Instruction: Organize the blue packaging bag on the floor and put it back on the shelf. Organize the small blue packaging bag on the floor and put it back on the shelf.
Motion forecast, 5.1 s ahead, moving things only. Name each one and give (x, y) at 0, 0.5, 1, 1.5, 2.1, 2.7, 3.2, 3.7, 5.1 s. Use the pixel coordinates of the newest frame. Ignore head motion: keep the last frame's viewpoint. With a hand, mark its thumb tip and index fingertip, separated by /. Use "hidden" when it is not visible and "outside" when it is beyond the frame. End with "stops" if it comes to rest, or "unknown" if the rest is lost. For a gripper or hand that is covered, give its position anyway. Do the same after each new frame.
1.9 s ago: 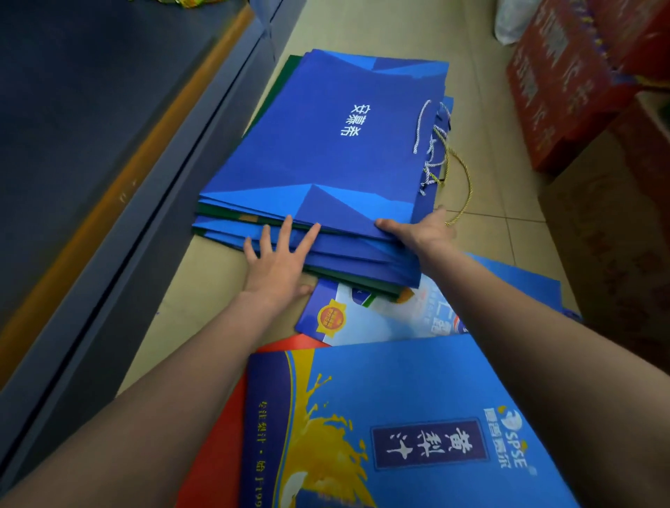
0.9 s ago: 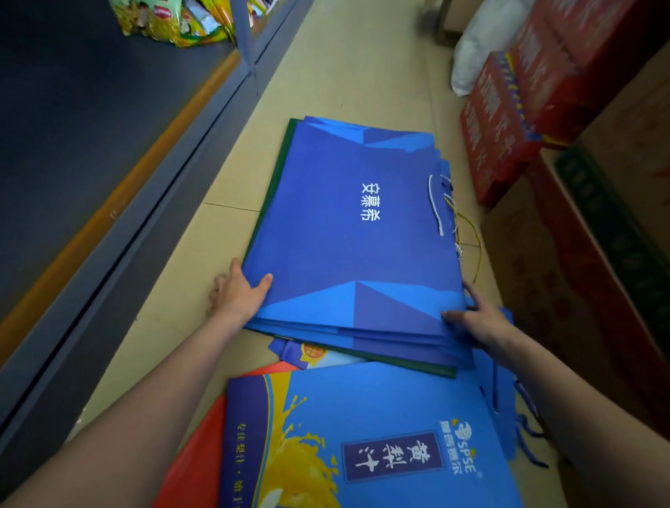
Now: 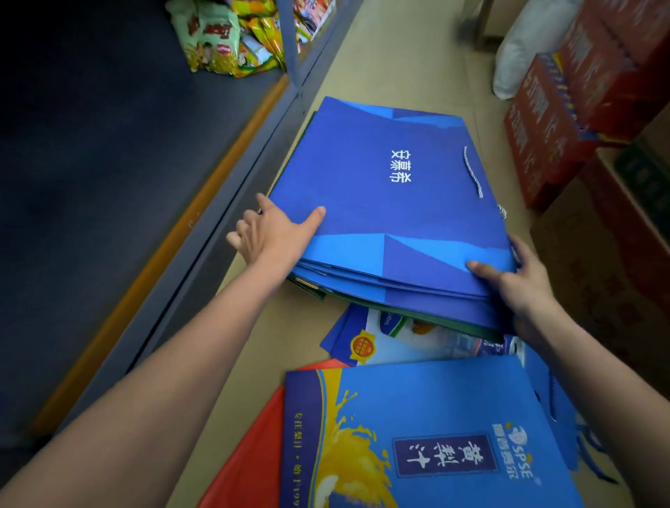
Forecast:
stack of dark blue paper bags: (393, 199) (312, 151) (245, 174) (220, 173) (213, 147) (188, 133) (190, 134) (193, 125) (166, 148)
blue pear juice bag: (419, 445) (419, 445) (419, 445) (419, 445) (419, 445) (419, 445) (419, 445) (419, 445) (454, 391)
left hand: (320, 205)/(254, 189) (186, 181)/(92, 156) (128, 234)/(51, 233) (148, 253)/(108, 227) (174, 231)/(145, 190) (146, 215)/(115, 186) (172, 220)/(131, 190) (176, 211)/(149, 187) (302, 417)/(290, 389)
right hand: (466, 260)/(497, 230) (387, 223)/(420, 180) (305, 227)/(341, 186) (267, 211)/(300, 159) (241, 236)/(250, 165) (211, 201)/(211, 163) (193, 210)/(207, 161) (214, 225)/(204, 165) (441, 352)/(454, 313)

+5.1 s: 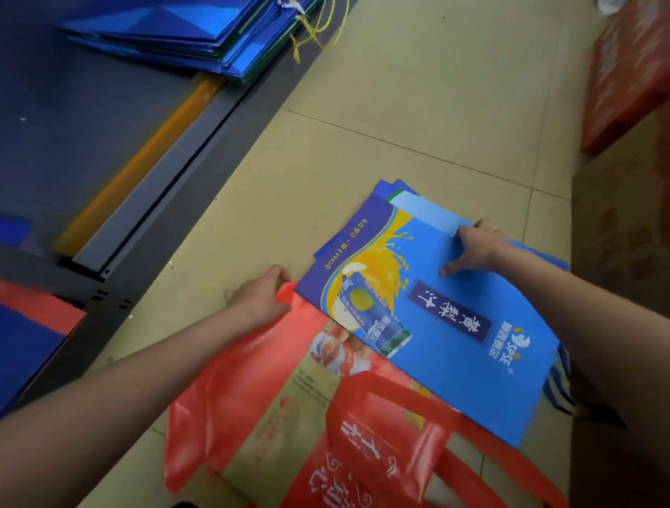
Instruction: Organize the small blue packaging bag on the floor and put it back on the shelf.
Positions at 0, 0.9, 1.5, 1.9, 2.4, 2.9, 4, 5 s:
blue pear juice bag: (434, 309) (310, 307) (114, 365) stops
left hand: (288, 301)/(283, 277) (76, 388)/(105, 343) outside outside unknown
right hand: (433, 275)/(459, 244) (238, 282)/(247, 230) outside outside outside outside outside outside

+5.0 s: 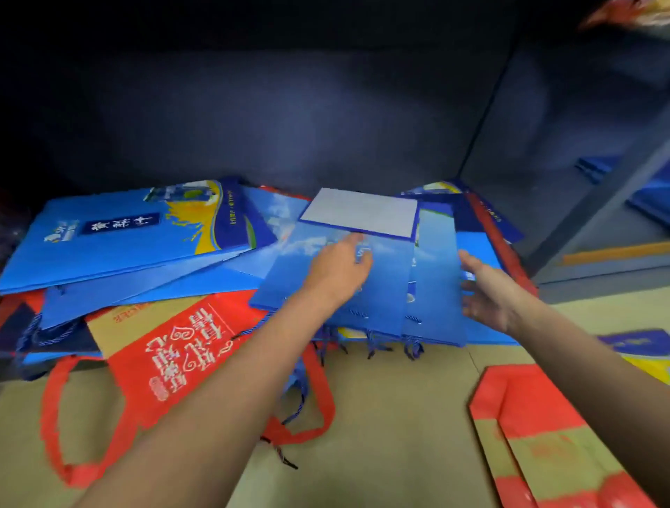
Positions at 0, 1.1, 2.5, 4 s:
blue pear juice bag: (639, 356) (639, 356) outside (637, 398)
light blue almond drink bag: (434, 274) outside outside outside
light blue bag with white base: (345, 262) (642, 452) outside outside
left hand: (364, 254)/(359, 243) (569, 436)/(509, 392) outside outside
right hand: (453, 256)/(444, 266) outside outside outside

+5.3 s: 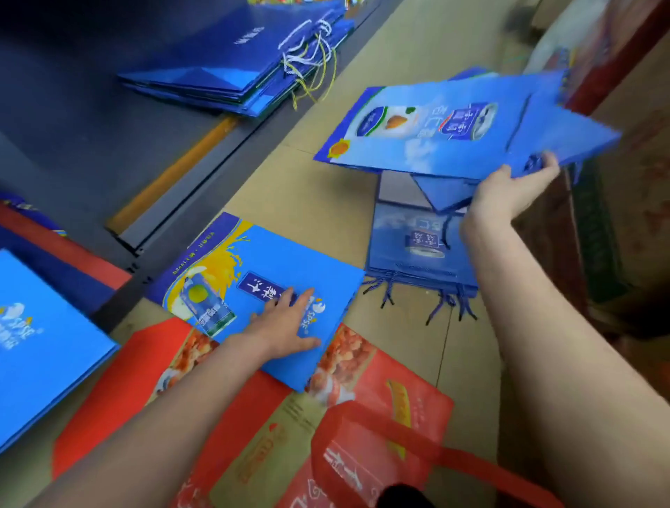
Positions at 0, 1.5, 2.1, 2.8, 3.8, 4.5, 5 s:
light blue almond drink bag: (440, 126) (407, 203) (375, 234) (398, 208) (416, 225) stops
light blue almond drink bag: (544, 141) (427, 261) (353, 313) (368, 302) (369, 207) stops
blue pear juice bag: (42, 340) (42, 340) (42, 340) (42, 340) (42, 340) outside (56, 401)
left hand: (320, 341)/(311, 285) (289, 316)/(293, 283) (284, 299)/(280, 270) (333, 313)/(320, 268) (229, 337)/(238, 300) outside (114, 423)/(139, 404)
right hand: (503, 175)/(539, 155) (403, 269)/(401, 246) (340, 284)/(349, 290) (454, 214)/(457, 190) (336, 283)/(343, 254) (54, 361)/(58, 330) (260, 390)/(291, 326)

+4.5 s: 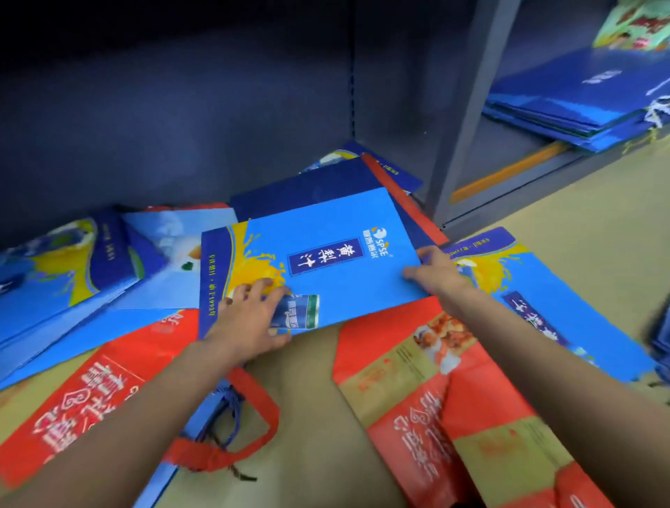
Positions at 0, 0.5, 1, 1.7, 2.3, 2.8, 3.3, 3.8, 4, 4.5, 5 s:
blue pear juice bag: (312, 264) (506, 305) (546, 318) (528, 258) stops
light blue almond drink bag: (173, 257) (173, 257) (173, 257) (173, 257) (180, 207) (281, 265) (506, 351) (560, 379) (578, 355) (621, 312) outside
navy bag with red edge: (325, 189) (325, 189) (325, 189) (325, 189) (357, 183) (335, 207) stops
left hand: (292, 335)/(288, 282) (451, 341)/(458, 339) (454, 317)/(454, 313) (225, 328)/(204, 288) (140, 234)/(134, 237) (282, 338)/(311, 309) (418, 339)/(432, 326) (441, 349)/(456, 323) (461, 337)/(459, 301) (498, 287)/(501, 268) (581, 339)/(574, 332)
right hand: (401, 276)/(409, 257) (646, 396)/(628, 358) (613, 423)/(624, 409) (290, 315)/(272, 270) (303, 220)/(289, 207) (409, 202)/(390, 217) (640, 376)/(639, 357) outside outside outside outside

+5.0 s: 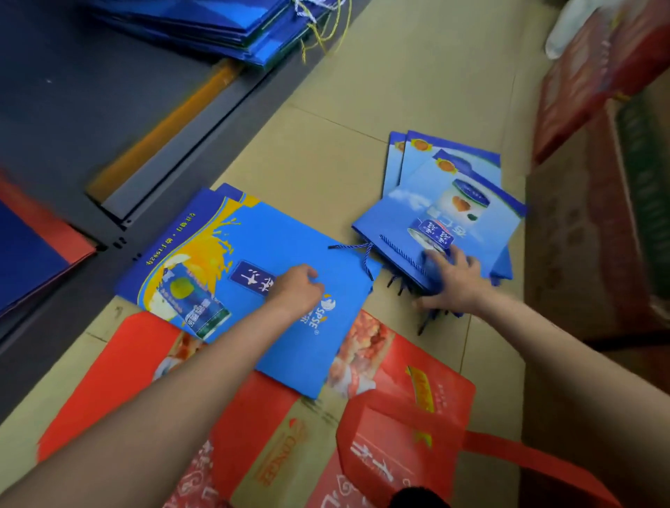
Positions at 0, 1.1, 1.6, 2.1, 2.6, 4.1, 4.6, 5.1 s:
left hand: (315, 285)/(314, 274) outside unknown
right hand: (415, 301)/(428, 251) (26, 336)/(28, 313) outside outside outside (24, 338)/(17, 318) outside (221, 274)/(208, 268)

